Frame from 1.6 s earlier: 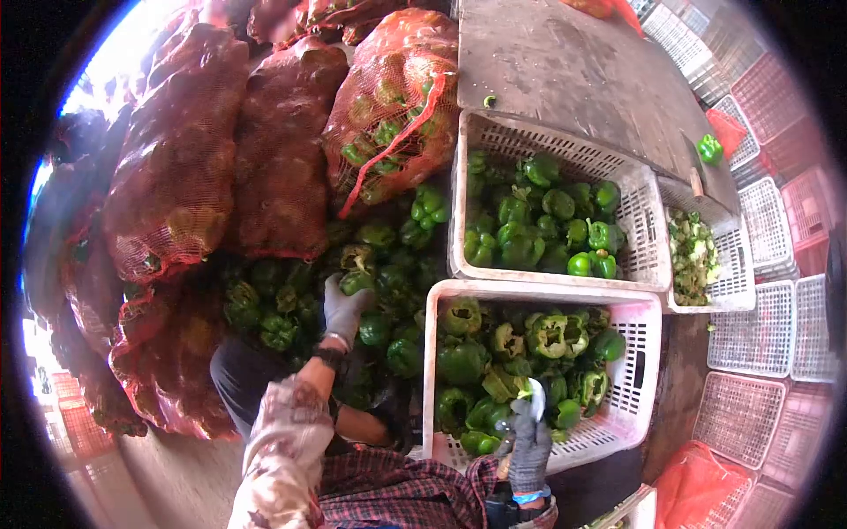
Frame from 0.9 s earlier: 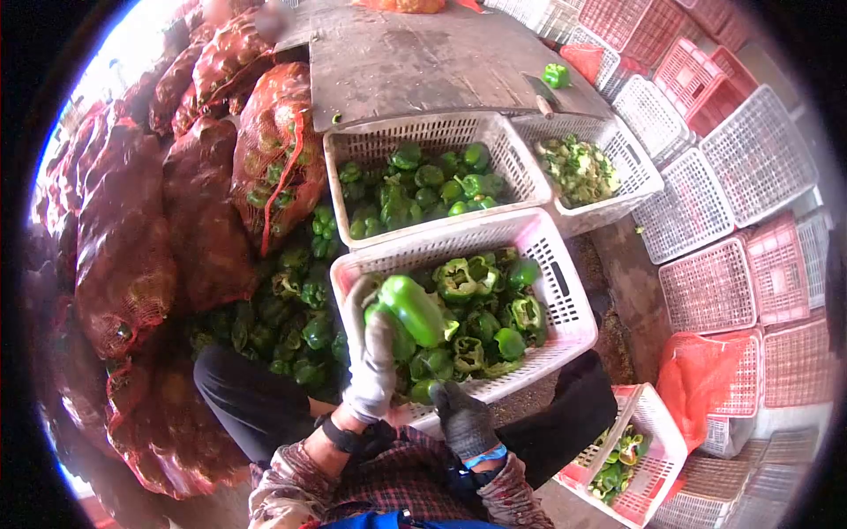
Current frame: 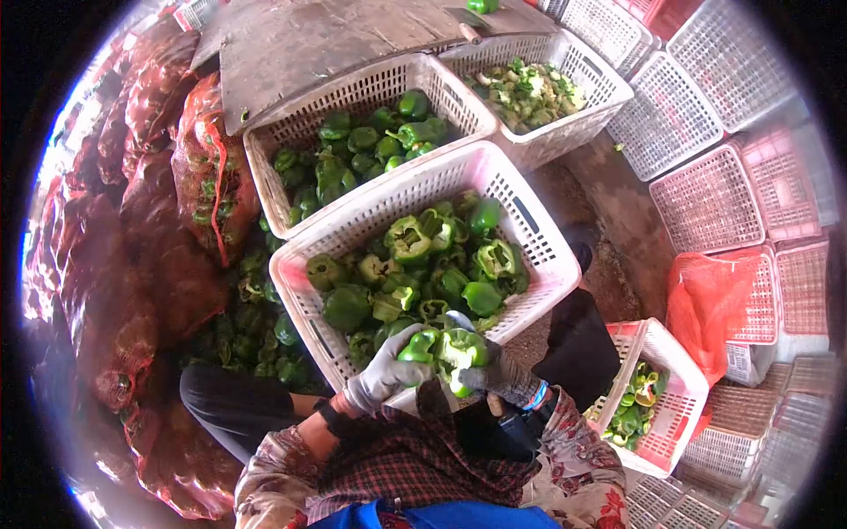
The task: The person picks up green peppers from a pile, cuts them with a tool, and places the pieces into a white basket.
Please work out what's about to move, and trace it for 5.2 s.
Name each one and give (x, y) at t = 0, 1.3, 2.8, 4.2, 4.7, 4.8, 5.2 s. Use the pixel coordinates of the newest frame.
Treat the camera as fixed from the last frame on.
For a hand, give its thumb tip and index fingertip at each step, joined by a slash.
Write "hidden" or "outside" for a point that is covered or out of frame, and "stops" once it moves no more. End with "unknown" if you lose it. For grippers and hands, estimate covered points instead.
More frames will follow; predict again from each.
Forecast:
curved knife with wooden handle: (474, 346) (519, 274) hidden (395, 304) (434, 340) (433, 344) (445, 318)
green bell pepper: (443, 354) (500, 264) hidden hidden hidden hidden hidden
green bell pepper: hidden hidden (319, 314) (388, 290) (413, 332) (425, 344) (431, 304)
left hand: (427, 368)/(437, 327) (423, 221)/(429, 218) (245, 321)/(274, 293) (340, 368)/(314, 312) (380, 410)/(361, 360) (375, 388)/(372, 351) (377, 315)/(363, 287)
right hand: (456, 374)/(452, 317) (484, 297)/(520, 256) (316, 332)/(292, 293) (345, 323)/(347, 283) (424, 348)/(400, 329) (422, 375)/(407, 344) (412, 337)/(434, 286)

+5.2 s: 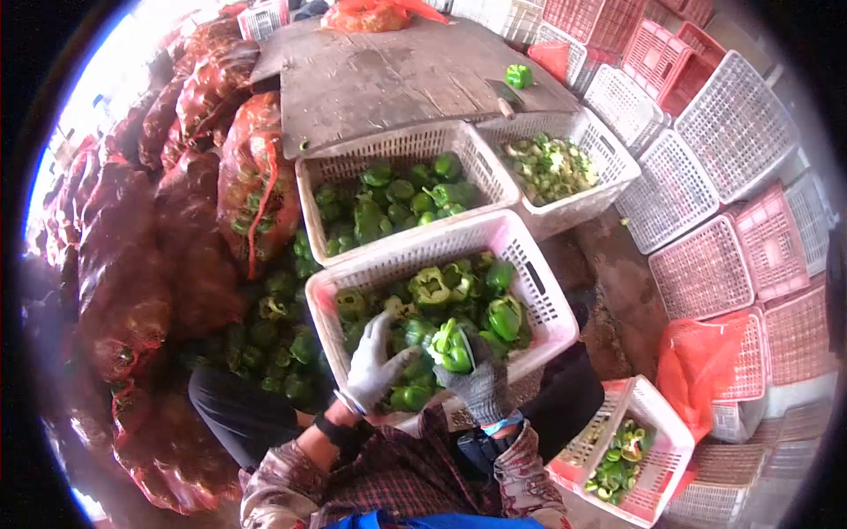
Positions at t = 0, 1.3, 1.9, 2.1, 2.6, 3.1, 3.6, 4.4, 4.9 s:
curved knife with wooden handle: (468, 354) (523, 326) (474, 342) (474, 346) (410, 308) (414, 316) (431, 345) (594, 203) (439, 347)
green bell pepper: (451, 346) (501, 320) stops
small green bell pepper: hidden hidden (266, 301) (274, 296) (273, 300) (389, 334) (409, 341) hidden hidden
left hand: (412, 344)/(401, 320) (501, 237)/(505, 229) (274, 309)/(272, 302) (284, 304)/(261, 297) (278, 301)/(271, 294) (382, 325)/(391, 292) (403, 327)/(407, 310) (396, 307)/(402, 291) (310, 231)/(299, 240)
right hand: (439, 367)/(463, 327) (500, 326)/(524, 314) (468, 347)/(473, 349) (466, 357)/(472, 355) (407, 322)/(402, 317) (397, 324)/(391, 299) (406, 363)/(420, 335) (588, 184)/(572, 191) (442, 354)/(444, 335)

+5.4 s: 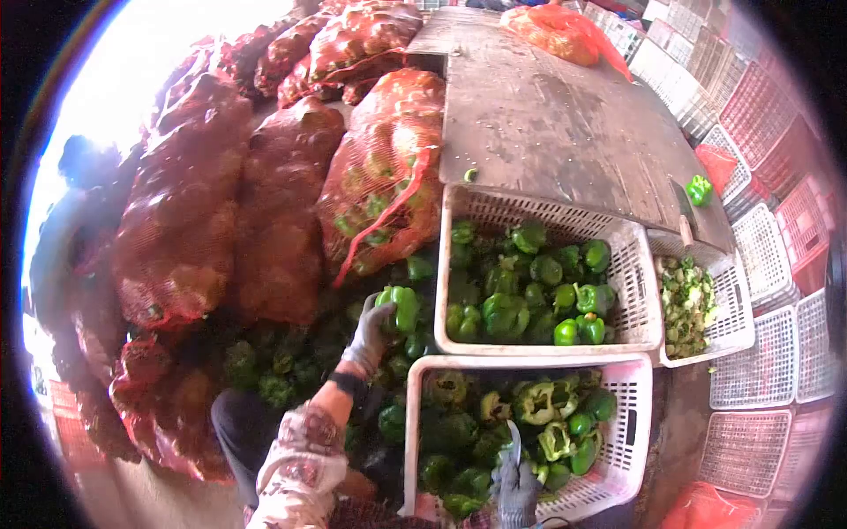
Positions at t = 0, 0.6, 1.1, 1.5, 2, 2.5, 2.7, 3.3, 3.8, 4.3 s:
curved knife with wooden handle: (515, 447) outside outside (545, 497) (591, 495) (555, 516) (548, 503) (725, 419) (582, 490) (540, 461)
green bell pepper: (398, 309) (477, 518) outside (520, 514) (535, 489) (527, 521) (516, 513) hidden hidden hidden
large green bell pepper: hidden hidden hidden hidden hidden hidden hidden hidden (371, 308) (358, 323)
left hand: (390, 302)/(396, 292) outside/(452, 485) outside/(532, 511) outside/(527, 505) (538, 505)/(549, 463) outside/(549, 509) outside/(543, 504) (488, 462)/(480, 427) (374, 324)/(361, 300) (352, 319)/(355, 308)
right hand: (503, 464)/(506, 452) outside outside/(559, 522) (512, 523)/(526, 496) (556, 498)/(582, 480) (522, 528)/(547, 502) (526, 513)/(526, 498) (708, 432)/(689, 427) (572, 482)/(575, 473) (523, 466)/(528, 451)

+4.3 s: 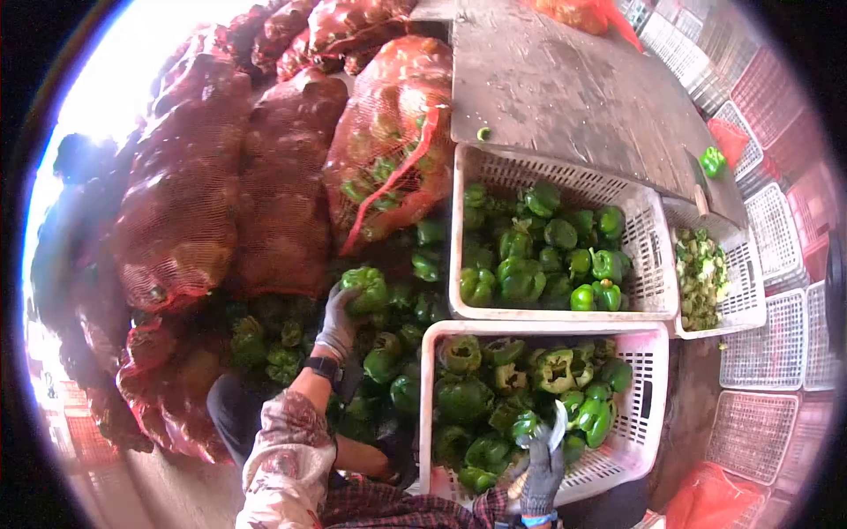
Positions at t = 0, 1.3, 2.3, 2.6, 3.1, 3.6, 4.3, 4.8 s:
curved knife with wooden handle: (556, 434) (514, 510) (565, 496) (602, 503) (576, 483) (546, 495) (683, 499) (603, 455)
large green bell pepper: (364, 291) (535, 504) (533, 497) (548, 453) (547, 494) (521, 507) hidden hidden
left hand: (358, 287)/(361, 276) (534, 519)/(519, 461) (525, 501)/(543, 468) (539, 459)/(558, 433) (533, 516)/(568, 467) (529, 490)/(546, 477) (598, 480)/(605, 462) (320, 316)/(320, 302)
right hand: (538, 440)/(544, 423) (499, 524)/(504, 518) (537, 525)/(557, 470) (607, 486)/(629, 453) (545, 496)/(566, 472) (533, 508)/(548, 481) (697, 487)/(701, 473) (612, 438)/(613, 419)

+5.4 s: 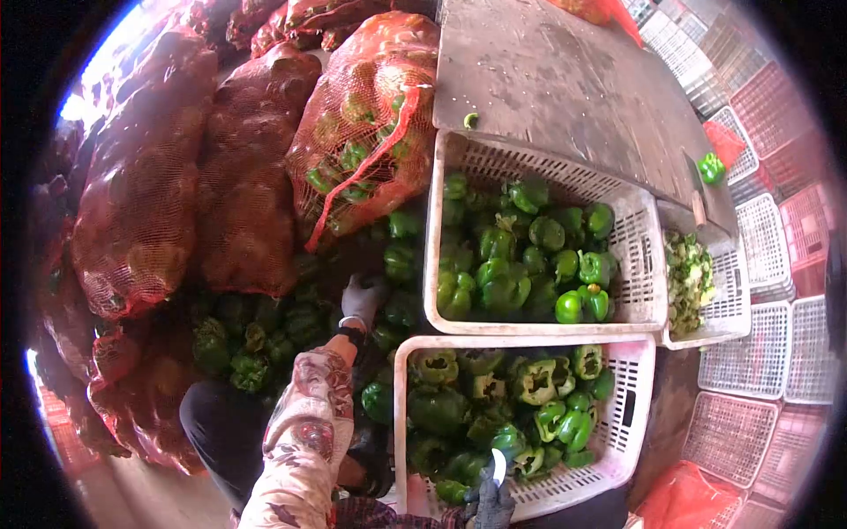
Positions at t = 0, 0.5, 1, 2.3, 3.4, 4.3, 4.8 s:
curved knife with wooden handle: (498, 473) (493, 469) outside (530, 528) outside (537, 503) (585, 500)
green bell pepper: (375, 287) (457, 474) outside outside (498, 527) (510, 514) (569, 499)
left hand: (380, 284)/(366, 268) (440, 491)/(449, 433) outside/(518, 517) outside/(513, 521) outside/(495, 519) (513, 518)/(514, 509) (507, 463)/(508, 447)
right hand: (495, 479)/(489, 468) (463, 494)/(490, 453) outside outside/(505, 522) outside/(521, 518) (514, 516)/(516, 494) (557, 507)/(575, 483)

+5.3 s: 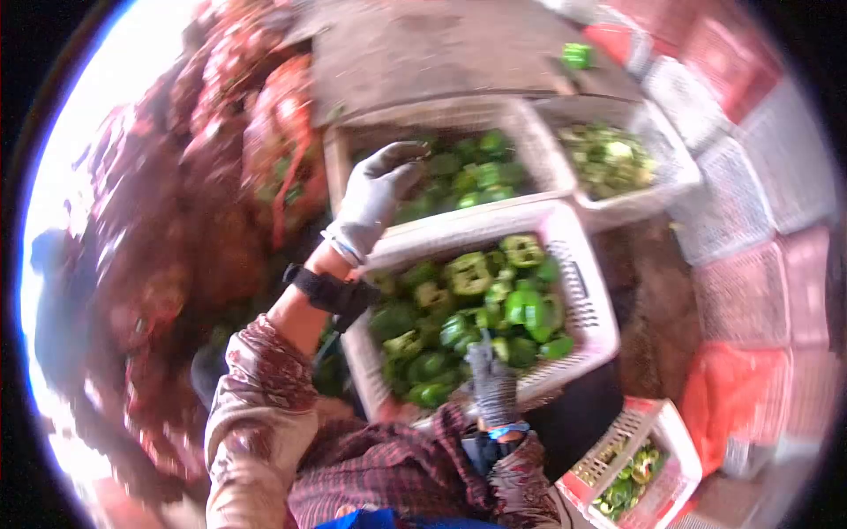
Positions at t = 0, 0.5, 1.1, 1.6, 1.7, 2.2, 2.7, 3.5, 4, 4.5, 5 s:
curved knife with wooden handle: (486, 346) (453, 338) (372, 346) (490, 371) (467, 384) (473, 391) (481, 371) (465, 379) (575, 373) (596, 334) (547, 317)
green bell pepper: hidden (327, 313) (359, 344) (439, 357) (429, 358) (405, 330) (445, 388) (454, 372) (547, 358) (529, 352) hidden
left hand: (414, 171)/(419, 155) (329, 329)/(314, 306) (317, 308)/(357, 314) (443, 393)/(428, 323) (434, 389)/(421, 323) (387, 333)/(399, 298) (454, 404)/(449, 379) (460, 372)/(456, 359) (458, 355)/(467, 346) (598, 189)/(584, 161) (286, 318)/(286, 315)
right hand: (474, 352)/(473, 351) (440, 338)/(440, 333) (365, 373)/(366, 319) (468, 391)/(475, 372) (457, 403)/(458, 391) (445, 416)/(457, 395) (446, 405)/(460, 370) (451, 396)/(474, 355) (534, 364)/(573, 345) (571, 343)/(584, 332) (539, 324)/(543, 310)

